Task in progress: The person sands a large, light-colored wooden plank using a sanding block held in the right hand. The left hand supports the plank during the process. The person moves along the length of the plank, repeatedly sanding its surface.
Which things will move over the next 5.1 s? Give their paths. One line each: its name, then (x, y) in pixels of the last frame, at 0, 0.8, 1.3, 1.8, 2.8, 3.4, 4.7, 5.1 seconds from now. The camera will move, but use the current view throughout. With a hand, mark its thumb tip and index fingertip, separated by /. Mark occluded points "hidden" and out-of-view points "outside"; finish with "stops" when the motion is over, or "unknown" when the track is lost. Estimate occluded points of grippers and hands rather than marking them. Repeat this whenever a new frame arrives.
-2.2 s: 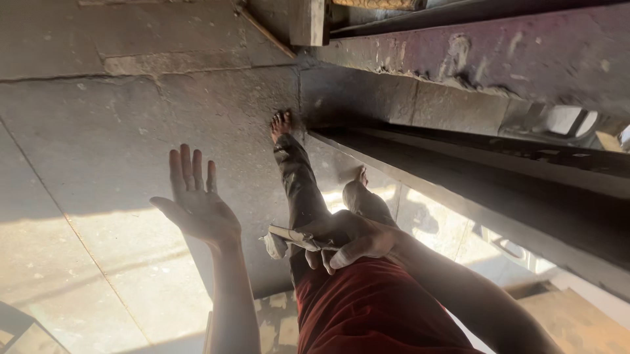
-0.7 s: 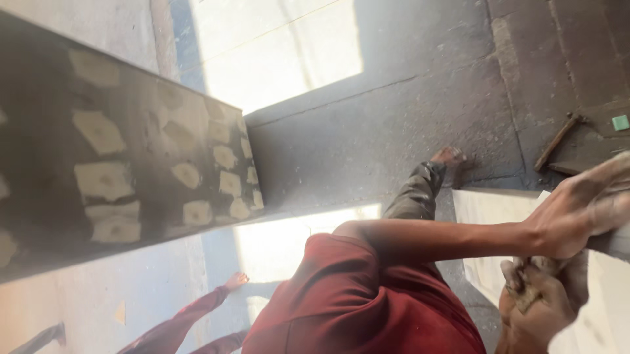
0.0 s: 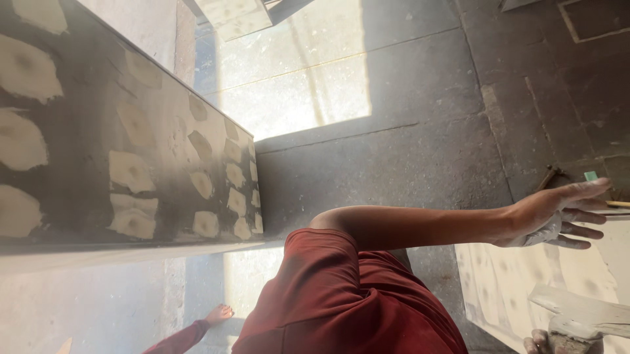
wide putty knife coated in filler: (573, 325) (572, 327) (571, 328) (320, 216) (579, 342) (596, 104) (471, 231) (607, 196)
left hand: (591, 183)/(599, 204) (601, 169)/(626, 182) (598, 225)/outside (389, 144)/(392, 148) (315, 98)/(324, 114) (284, 69)/(301, 80) (333, 19)/(393, 43) (315, 38)/(362, 51)

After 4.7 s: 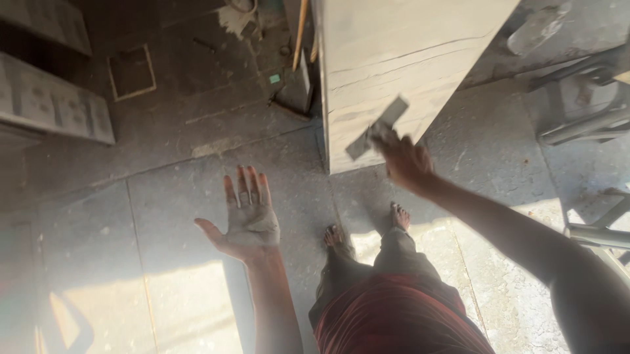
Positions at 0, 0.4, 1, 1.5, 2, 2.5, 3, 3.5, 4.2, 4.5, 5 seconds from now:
wide putty knife coated in filler: (380, 131) (345, 69) (495, 44) (447, 145) (440, 175) (364, 180) (364, 200) (418, 18) outside outside (500, 104)
left hand: (190, 222)/(225, 178) (199, 252)/(222, 214) (244, 265)/(251, 223) (398, 154)/(380, 134) (356, 154)/(319, 83) (234, 181)/(267, 106) (332, 151)/(344, 147) (244, 191)/(260, 164) (273, 218)/(277, 197) (300, 233)/(298, 210) (463, 108)/(413, 63)
right hand: (393, 155)/(369, 137) (370, 74)/(349, 66) (505, 61)/(491, 45) (476, 169)/(449, 146) (479, 218)/(449, 182) (390, 209)/(366, 177) (395, 224)/(364, 197) (441, 60)/(404, 42) outside outside (526, 148)/(501, 106)

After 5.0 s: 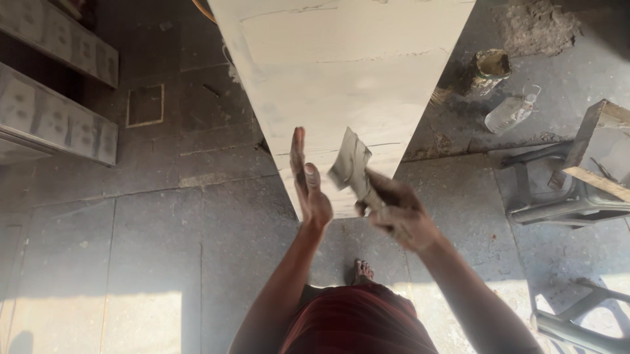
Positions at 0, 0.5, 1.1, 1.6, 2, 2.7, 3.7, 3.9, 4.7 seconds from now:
wide putty knife coated in filler: (356, 173) (275, 216) (274, 56) (495, 53) (392, 161) (282, 177) (300, 155) (258, 180) (337, 232)
left hand: (304, 170)/(292, 131) (140, 200)/(182, 151) (133, 194)/(177, 159) (139, 213)/(181, 175) (300, 178)/(303, 162) (230, 170)/(230, 114) (139, 203)/(169, 194) (187, 188)/(193, 189) (308, 150)/(311, 165)
right hand: (375, 213)/(358, 175) (295, 237)/(266, 206) (309, 59)/(288, 51) (513, 67)/(494, 45) (406, 183)/(396, 168) (292, 222)/(280, 186) (304, 170)/(306, 157) (269, 201)/(267, 187) (359, 250)/(348, 241)

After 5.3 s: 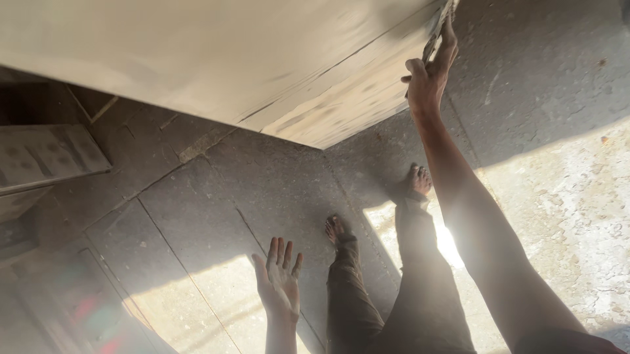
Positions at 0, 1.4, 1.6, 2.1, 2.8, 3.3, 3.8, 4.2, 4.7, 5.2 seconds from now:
wide putty knife coated in filler: (438, 31) (296, 243) (309, 138) (275, 80) (456, 23) (365, 257) (298, 248) (342, 238) (302, 272) (223, 44)
left hand: (252, 259)/(275, 241) (190, 264)/(217, 208) (186, 262)/(217, 212) (200, 254)/(228, 211) (266, 243)/(285, 206) (310, 200)/(326, 168) (240, 275)/(227, 207) (263, 247)/(284, 206) (223, 244)/(248, 211) (223, 293)/(241, 267)
right hand: (410, 71)/(441, 23) (317, 262)/(295, 235) (331, 163)/(305, 150) (307, 75)/(279, 74) (474, 51)/(448, 33) (395, 276)/(372, 263) (326, 292)/(305, 251) (363, 277)/(345, 241) (335, 273)/(302, 261) (283, 38)/(238, 44)

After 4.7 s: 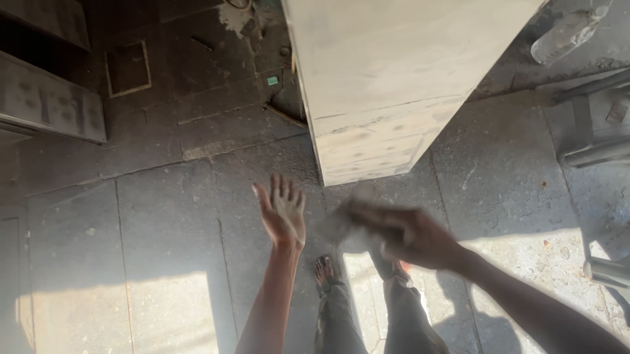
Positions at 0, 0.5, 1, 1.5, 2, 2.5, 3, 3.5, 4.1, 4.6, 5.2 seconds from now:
wide putty knife coated in filler: (346, 222) (354, 11) outside (504, 121) (375, 178) (330, 13) outside (473, 141) (431, 174) (398, 153) (404, 66)
left hand: (258, 190)/(277, 180) (220, 257)/(240, 243) (232, 280)/(247, 256) (390, 171)/(359, 138) (246, 172)/(280, 102) (176, 214)/(212, 164) (189, 231)/(219, 179) (405, 155)/(385, 125) (371, 192)/(321, 87) (324, 159)/(333, 126) (222, 168)/(258, 127)
right hand: (378, 229)/(352, 208) (402, 21)/(364, 16) (568, 5)/(515, 1) (514, 154)/(501, 113) (389, 202)/(374, 171) (379, 17)/(344, 5) (575, 4)/outside (503, 170)/(470, 140) (459, 239)/(451, 189) (434, 207)/(400, 170) (432, 105)/(394, 84)

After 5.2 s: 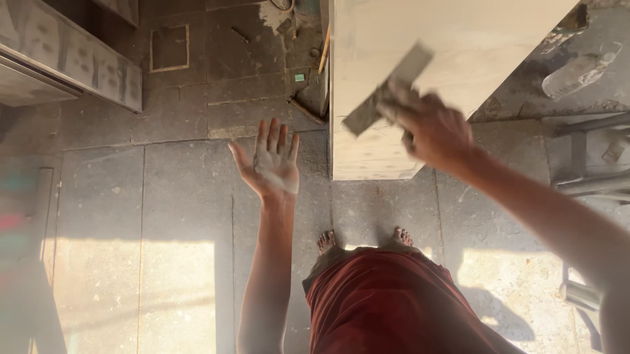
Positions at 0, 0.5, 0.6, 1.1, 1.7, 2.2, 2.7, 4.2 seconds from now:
wide putty knife coated in filler: (390, 92) (395, 29) (421, 27) (551, 27) (462, 166) (391, 83) (384, 27) (404, 144)
left hand: (231, 148)/(266, 122) (220, 177)/(247, 155) (219, 183)/(244, 160) (261, 212)/(280, 186) (439, 147)/(407, 89) (189, 150)/(230, 103) (193, 148)/(229, 113) (363, 117)/(381, 60)
right hand: (408, 127)/(381, 106) (430, 46)/(403, 35) (455, 41)/(426, 32) (577, 51)/(556, 29) (463, 216)/(449, 191) (404, 114)/(381, 96) (405, 32)/(395, 18) (402, 212)/(405, 158)

